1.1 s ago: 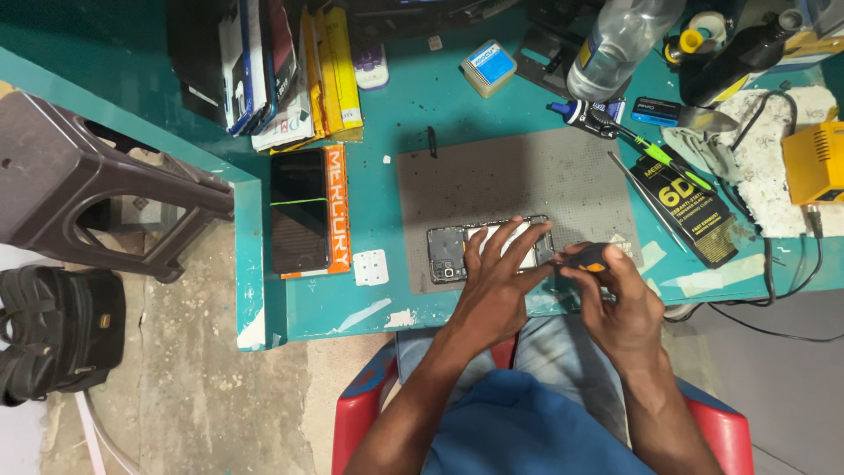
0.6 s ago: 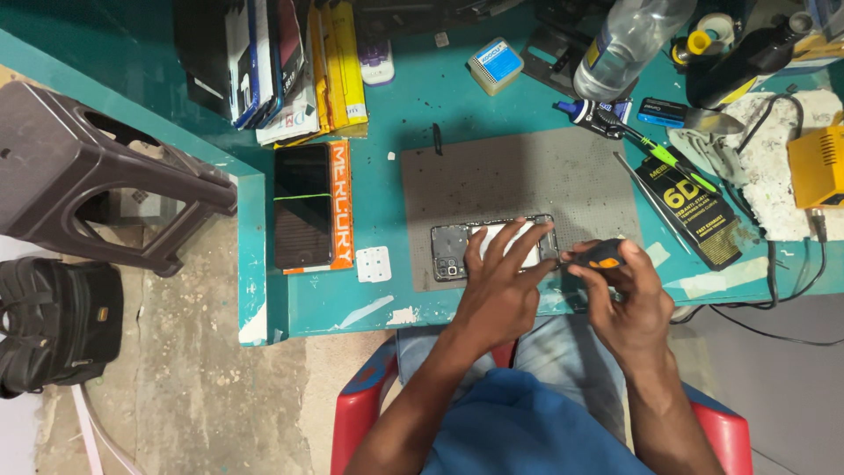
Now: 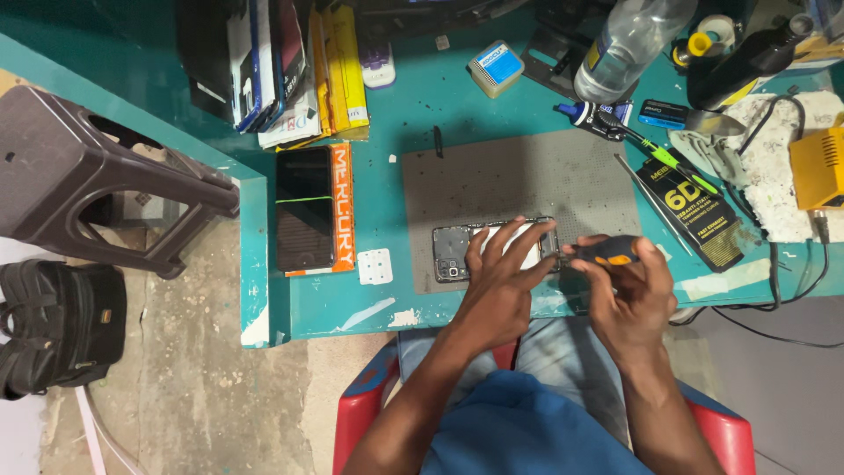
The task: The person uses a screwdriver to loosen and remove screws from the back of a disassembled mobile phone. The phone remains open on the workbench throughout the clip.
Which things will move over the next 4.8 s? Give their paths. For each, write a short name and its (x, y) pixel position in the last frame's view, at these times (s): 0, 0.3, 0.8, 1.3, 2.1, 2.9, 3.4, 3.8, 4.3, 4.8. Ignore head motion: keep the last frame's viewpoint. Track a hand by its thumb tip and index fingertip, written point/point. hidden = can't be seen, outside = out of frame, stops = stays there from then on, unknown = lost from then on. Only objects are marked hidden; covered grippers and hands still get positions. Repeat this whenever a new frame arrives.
black and orange screwdriver: (604, 252) (593, 238) (631, 253) (616, 257) (595, 261) (583, 256) stops
left hand: (520, 289)/(554, 262) (515, 282)/(546, 254) (547, 281)/(561, 259) (541, 278)/(557, 258) (528, 283)/(554, 258) stops
right hand: (591, 262)/(642, 237) (578, 251)/(625, 221) (609, 266)/(671, 237) (597, 269)/(654, 244) (592, 271)/(622, 245) (580, 271)/(602, 236) (583, 271)/(600, 232) (571, 273)/(599, 229) (575, 274)/(601, 227) (583, 268)/(595, 231)

